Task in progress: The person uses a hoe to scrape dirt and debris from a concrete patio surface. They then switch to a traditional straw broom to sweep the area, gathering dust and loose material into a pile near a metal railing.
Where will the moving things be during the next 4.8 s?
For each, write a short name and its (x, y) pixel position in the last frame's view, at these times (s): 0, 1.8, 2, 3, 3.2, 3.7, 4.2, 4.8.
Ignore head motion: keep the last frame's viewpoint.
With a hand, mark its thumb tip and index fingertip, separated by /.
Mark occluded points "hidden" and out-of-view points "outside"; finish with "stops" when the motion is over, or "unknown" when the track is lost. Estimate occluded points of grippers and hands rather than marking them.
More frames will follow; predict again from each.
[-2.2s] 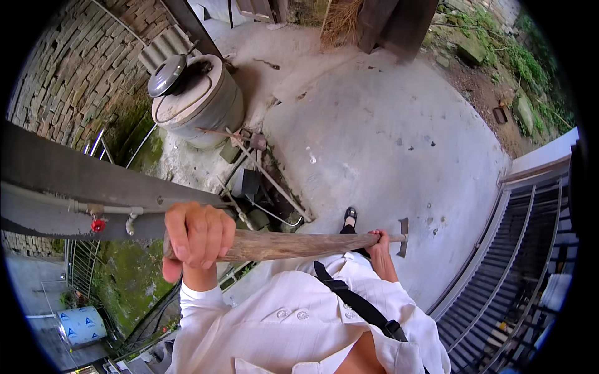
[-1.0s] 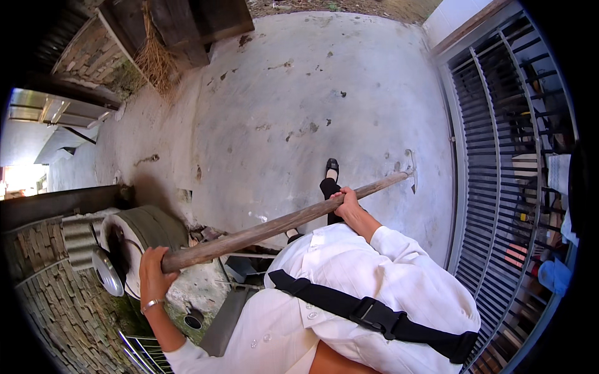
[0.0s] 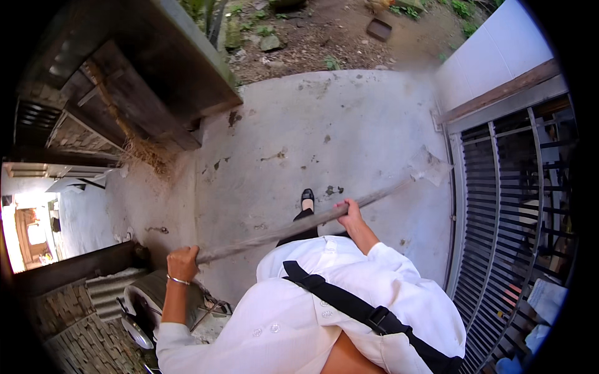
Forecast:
wooden-handled metal shovel: (329, 215) (365, 46) (365, 45) (360, 20) (357, 17) (353, 14) (347, 10) outside
left hand: (191, 254)/(193, 253) (372, 110)/(364, 113) (402, 103)/(394, 107) (396, 44)/(386, 46) (392, 37)/(383, 39) (390, 34)/(382, 37) (381, 29)/(372, 31) (364, 9)/(356, 12)
right hand: (345, 199)/(344, 201) (356, 60)/(358, 61) (360, 56)/(362, 57) (357, 36)/(359, 35) (355, 34)/(357, 34) (353, 29)/(355, 29) (346, 25)/(348, 25) (337, 8)/(339, 9)

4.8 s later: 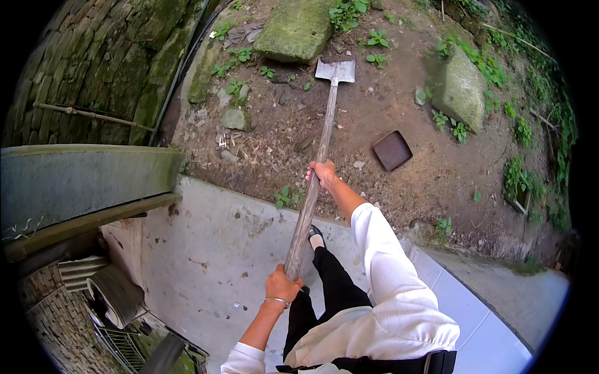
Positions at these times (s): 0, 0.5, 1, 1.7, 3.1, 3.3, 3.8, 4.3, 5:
wooden-handled metal shovel: (323, 152) (313, 134) (312, 139) (297, 268) (188, 327) (167, 327) (144, 313) (128, 304) (105, 289)
left hand: (297, 279)/(284, 270) (278, 253)/(266, 245) (275, 259)/(264, 250) outside outside outside outside (165, 362)/(168, 364) (109, 330)/(110, 332)
right hand: (311, 164)/(313, 165) (301, 143)/(302, 145) (302, 152)/(303, 155) (291, 274)/(295, 276) (205, 337)/(208, 335) (183, 335)/(184, 334) (157, 319)/(158, 318) (140, 307)/(140, 307) (118, 288)/(117, 288)

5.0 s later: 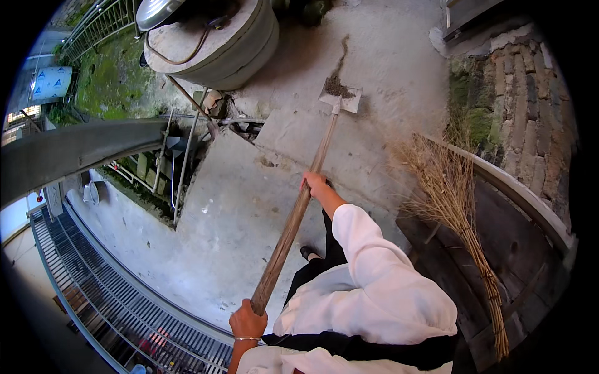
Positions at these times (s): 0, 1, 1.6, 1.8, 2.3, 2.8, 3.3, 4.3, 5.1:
wooden-handled metal shovel: (312, 175) (306, 182) (303, 184) (306, 175) (306, 171) (306, 170) (304, 180) (301, 197) (304, 170)
left hand: (261, 312)/(250, 309) (267, 332)/(253, 323) (280, 301)/(279, 292) (288, 289)/(287, 281) (288, 286)/(286, 280) (288, 286)/(286, 282) (275, 302)/(272, 292) (269, 323)/(263, 309) (285, 285)/(281, 285)
right hand: (302, 179)/(303, 181) (295, 197)/(296, 199) (291, 207)/(292, 211) (296, 192)/(298, 194) (297, 188)/(297, 192) (294, 189)/(297, 192) (290, 200)/(291, 204) (287, 222)/(301, 214) (293, 185)/(303, 181)

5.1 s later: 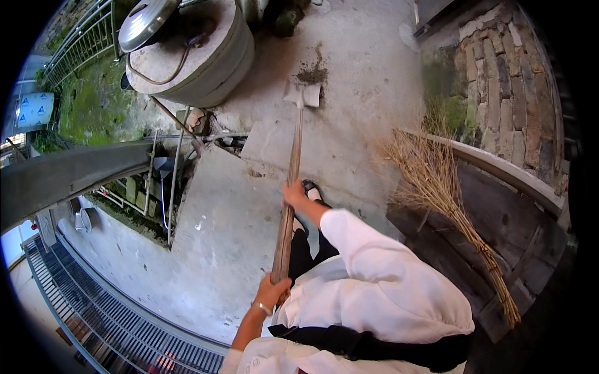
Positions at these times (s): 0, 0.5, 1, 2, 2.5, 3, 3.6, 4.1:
wooden-handled metal shovel: (293, 173) (294, 174) (296, 167) (294, 197) (291, 186) (287, 178) (296, 169) (298, 177)
left hand: (289, 283)/(284, 284) (289, 286)/(286, 284) (300, 277)/(294, 272) (282, 320)/(276, 312) (279, 312)/(273, 303) (277, 309)/(269, 304) (286, 291)/(282, 289) (285, 299)/(279, 292)
right hand: (283, 190)/(293, 185) (285, 192)/(293, 187) (290, 177)/(300, 172) (286, 216)/(298, 206) (284, 202)/(293, 194) (279, 198)/(292, 188) (290, 182)/(297, 179) (292, 194)/(300, 191)

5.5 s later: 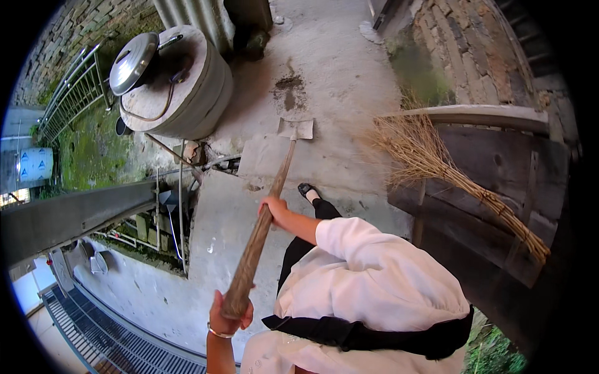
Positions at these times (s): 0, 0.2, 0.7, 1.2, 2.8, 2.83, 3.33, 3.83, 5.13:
wooden-handled metal shovel: (276, 189) (296, 178) (381, 154) (352, 127) (309, 67) (309, 66) (291, 45) (293, 29) (324, 10)
left hand: (220, 292)/(252, 289) (217, 283)/(237, 274) (267, 269)/(273, 262) (315, 200)/(322, 198) (271, 77)/(272, 84) (270, 75)/(272, 82) (227, 38)/(228, 44) (232, 22)/(231, 26) outside
right hand: (263, 200)/(263, 202) (293, 159)/(292, 162) (362, 128)/(364, 131) (344, 130)/(344, 132) (293, 83)/(294, 87) (293, 82)/(294, 85) (279, 65)/(279, 69) (283, 49)/(284, 52) (308, 24)/(310, 30)

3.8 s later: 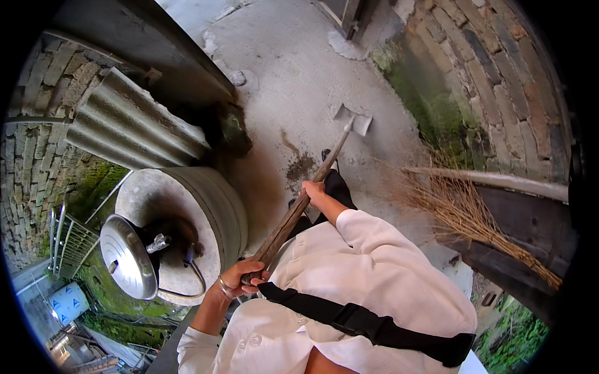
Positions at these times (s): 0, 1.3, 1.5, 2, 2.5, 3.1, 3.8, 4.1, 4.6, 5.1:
wooden-handled metal shovel: (320, 175) (322, 86) (315, 79) (267, 52) (257, 47) (262, 33) (266, 48) (266, 44) (262, 24) (259, 13)
left hand: (260, 262)/(262, 268) (281, 123)/(282, 131) (276, 125)/(280, 131) (252, 78)/(260, 82) (248, 65)/(259, 66) (262, 45)/(268, 49) (272, 59)/(278, 61) (275, 55)/(279, 58) (249, 25)/(261, 31) outside/(248, 8)
right hand: (303, 183)/(305, 184) (304, 111)/(309, 116) (303, 104)/(311, 106) (264, 79)/(265, 80) (260, 74)/(261, 76) (261, 58)/(263, 59) (267, 75)/(270, 76) (266, 70)/(273, 70) (259, 48)/(264, 56) (252, 36)/(253, 41)

